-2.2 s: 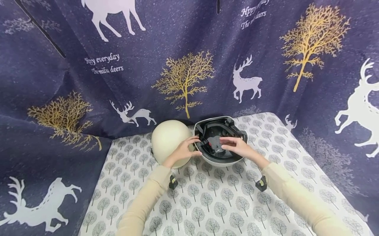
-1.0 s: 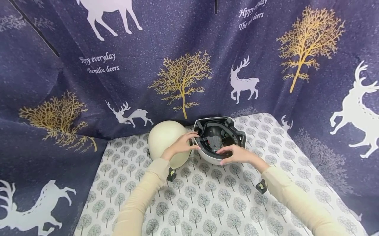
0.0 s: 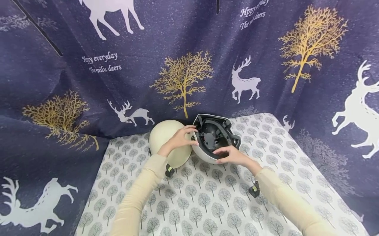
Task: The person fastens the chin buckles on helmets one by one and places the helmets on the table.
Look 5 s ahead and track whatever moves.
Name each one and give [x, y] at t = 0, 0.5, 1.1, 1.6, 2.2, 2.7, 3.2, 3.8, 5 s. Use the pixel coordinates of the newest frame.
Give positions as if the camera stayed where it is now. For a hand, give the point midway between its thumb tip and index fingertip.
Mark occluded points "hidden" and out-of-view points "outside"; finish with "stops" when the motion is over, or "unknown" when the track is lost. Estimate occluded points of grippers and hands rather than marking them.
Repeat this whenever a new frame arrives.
white helmet: [214, 140] [217, 139] [218, 138] [220, 138] [220, 138] [213, 140] [204, 138] [204, 139] [211, 139]
left hand: [197, 138] [200, 134] [203, 133] [207, 133] [210, 133] [207, 131] [202, 127] [200, 127] [212, 130]
right hand: [214, 158] [216, 159] [215, 155] [211, 150] [213, 148] [213, 149] [206, 144] [210, 148] [219, 127]

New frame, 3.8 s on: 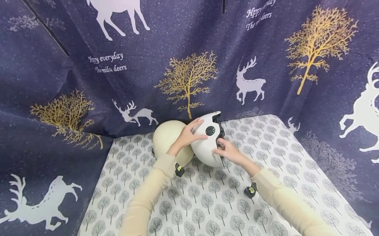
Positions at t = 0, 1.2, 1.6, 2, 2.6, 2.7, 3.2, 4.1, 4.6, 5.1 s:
white helmet: [208, 140] [215, 141] [216, 141] [217, 141] [218, 141] [218, 141] [222, 141] [210, 141] [213, 141] [216, 141]
left hand: [204, 128] [216, 132] [217, 132] [214, 132] [209, 131] [209, 132] [209, 132] [199, 132] [199, 131] [203, 131]
right hand: [214, 149] [223, 128] [221, 129] [224, 128] [227, 128] [227, 128] [234, 128] [223, 129] [225, 129] [230, 124]

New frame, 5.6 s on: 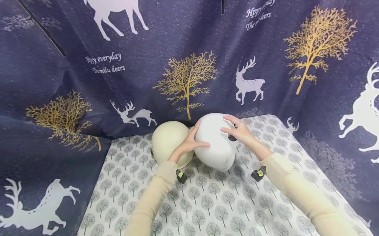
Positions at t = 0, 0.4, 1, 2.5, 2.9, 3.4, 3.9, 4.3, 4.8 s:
left hand: [204, 131] [203, 132] [201, 132] [202, 137] [200, 138] [200, 138] [201, 140] [201, 138] [204, 137]
right hand: [223, 122] [226, 124] [228, 124] [229, 127] [227, 129] stops

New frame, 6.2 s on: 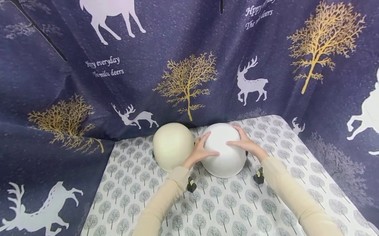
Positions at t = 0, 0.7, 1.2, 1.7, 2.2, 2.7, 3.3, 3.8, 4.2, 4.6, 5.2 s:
left hand: [214, 142] [210, 144] [206, 146] [204, 148] [204, 147] [209, 146] [212, 144] [213, 144] [206, 143] [184, 135] [165, 134]
right hand: [231, 134] [222, 134] [223, 133] [223, 133] [223, 133] [227, 131] [231, 130] [231, 130] [226, 128] [210, 128] [192, 132]

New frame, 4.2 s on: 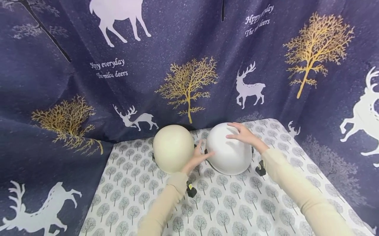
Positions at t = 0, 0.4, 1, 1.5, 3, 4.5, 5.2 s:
cream helmet: [174, 149] [174, 149] [174, 149] [174, 149] [173, 149] [173, 162] [173, 162]
left hand: [207, 145] [186, 136] [166, 136] [163, 139] [162, 139] [161, 152] unknown
right hand: [226, 130] [211, 129] [193, 133] [186, 135] [179, 137] [179, 149] [179, 150]

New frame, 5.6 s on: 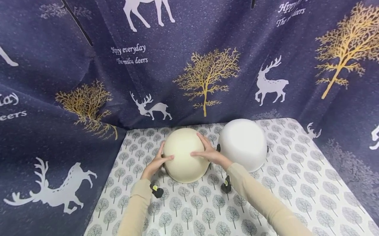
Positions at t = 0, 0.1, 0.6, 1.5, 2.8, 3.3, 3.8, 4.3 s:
cream helmet: [186, 155] [185, 156] [179, 156] [176, 151] [182, 150] [184, 150] [177, 150] [179, 150]
left hand: [168, 149] [167, 149] [162, 146] [162, 138] [168, 138] [168, 139] [162, 138] [165, 136]
right hand: [194, 143] [194, 143] [191, 143] [194, 142] [199, 136] [199, 135] [195, 138] [196, 138]

